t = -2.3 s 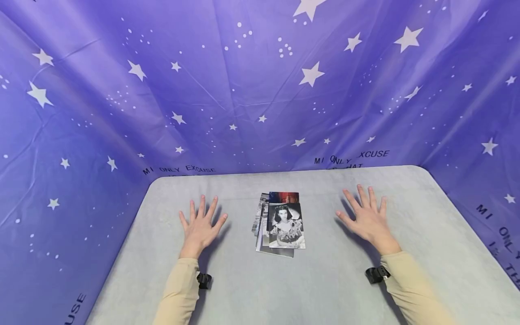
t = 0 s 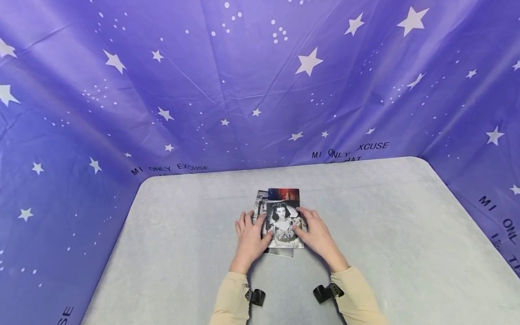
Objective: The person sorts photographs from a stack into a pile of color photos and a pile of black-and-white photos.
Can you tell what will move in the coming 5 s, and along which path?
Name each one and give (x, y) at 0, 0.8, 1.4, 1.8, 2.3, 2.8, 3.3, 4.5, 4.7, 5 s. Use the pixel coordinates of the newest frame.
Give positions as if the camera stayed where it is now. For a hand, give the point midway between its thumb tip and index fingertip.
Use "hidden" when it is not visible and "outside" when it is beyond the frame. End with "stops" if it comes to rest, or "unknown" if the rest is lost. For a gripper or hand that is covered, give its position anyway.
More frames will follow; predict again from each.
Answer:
black-and-white portrait photo of a woman in a gown: (284, 225) (286, 220) (302, 217) (317, 217) (330, 213) (341, 213) stops
left hand: (272, 225) (273, 219) (291, 217) (306, 216) (319, 212) (330, 212) (332, 212) (334, 215) (332, 215) (322, 215)
right hand: (300, 219) (302, 216) (319, 212) (332, 209) (347, 206) (357, 207) (358, 208) (358, 208) (356, 209) (347, 209)

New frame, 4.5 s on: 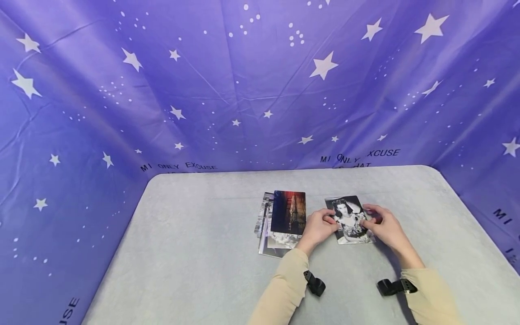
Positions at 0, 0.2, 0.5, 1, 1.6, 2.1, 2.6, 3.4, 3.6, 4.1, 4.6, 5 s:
red and dark blue sunset photo: (288, 212) (288, 212) (288, 212) (288, 212) (288, 212) (290, 213) (286, 212) (272, 213) (270, 215) (257, 214) (246, 219) (235, 221)
left hand: (342, 221) (339, 221) (329, 220) (315, 216) (292, 212) (279, 212) (273, 212) (261, 213) (258, 214) (246, 213) (235, 219) (225, 221)
right hand: (367, 215) (364, 215) (355, 216) (339, 217) (319, 218) (309, 216) (304, 214) (291, 213) (287, 212) (275, 211) (264, 216) (252, 218)

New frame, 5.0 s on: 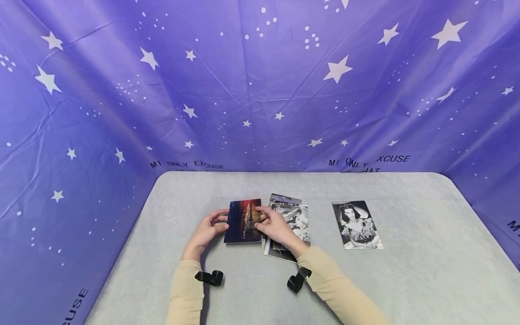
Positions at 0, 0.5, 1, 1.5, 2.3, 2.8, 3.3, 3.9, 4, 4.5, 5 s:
left hand: (231, 221) (222, 222) (222, 222) (221, 220) (239, 217) (258, 224) (278, 229) (279, 229) (279, 229) (281, 227) (281, 224)
right hand: (259, 219) (250, 221) (250, 221) (251, 218) (275, 215) (291, 218) (305, 224) (315, 229) stops

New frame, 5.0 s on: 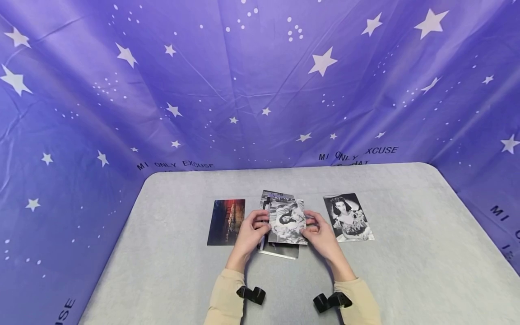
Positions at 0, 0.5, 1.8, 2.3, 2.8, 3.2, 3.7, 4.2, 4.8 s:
black-and-white photo of a reclining woman: (288, 221) (296, 219) (328, 217) (339, 218) (344, 217) stops
left hand: (273, 221) (282, 219) (313, 216) (325, 218) (332, 219) (333, 220) (327, 226) (315, 225) (297, 224)
right hand: (307, 222) (315, 217) (347, 215) (357, 216) (362, 215) (363, 215) (362, 214) (340, 217) (323, 221)

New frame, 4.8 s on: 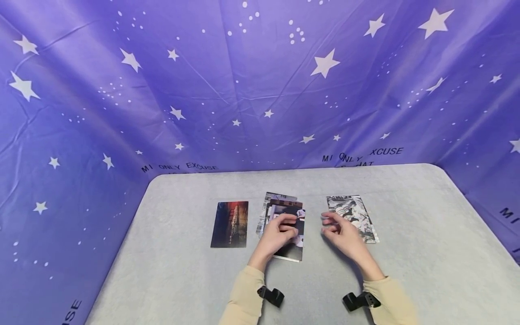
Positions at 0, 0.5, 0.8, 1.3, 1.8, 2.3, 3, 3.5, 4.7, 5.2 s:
purple-toned color portrait photo: (286, 231) (286, 231) (286, 231) (287, 232) (290, 228) (283, 223) (272, 222) (263, 222) (236, 223) (229, 223)
left hand: (301, 226) (279, 224) (271, 226) (273, 227) (272, 223) (266, 222) (256, 219) (248, 219) (222, 221) (217, 222)
right hand: (327, 223) (321, 225) (313, 229) (309, 230) (310, 225) (304, 219) (291, 215) (282, 213) (256, 215) (250, 217)

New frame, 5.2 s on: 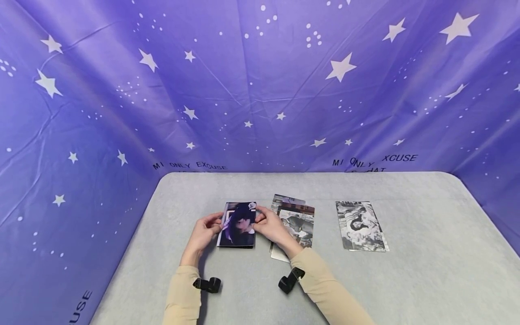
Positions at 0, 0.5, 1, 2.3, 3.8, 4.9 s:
left hand: (225, 222) (224, 222) (222, 221) (248, 226) (276, 230) (284, 232)
right hand: (257, 218) (258, 218) (268, 217) (303, 231) (315, 237) (320, 232)

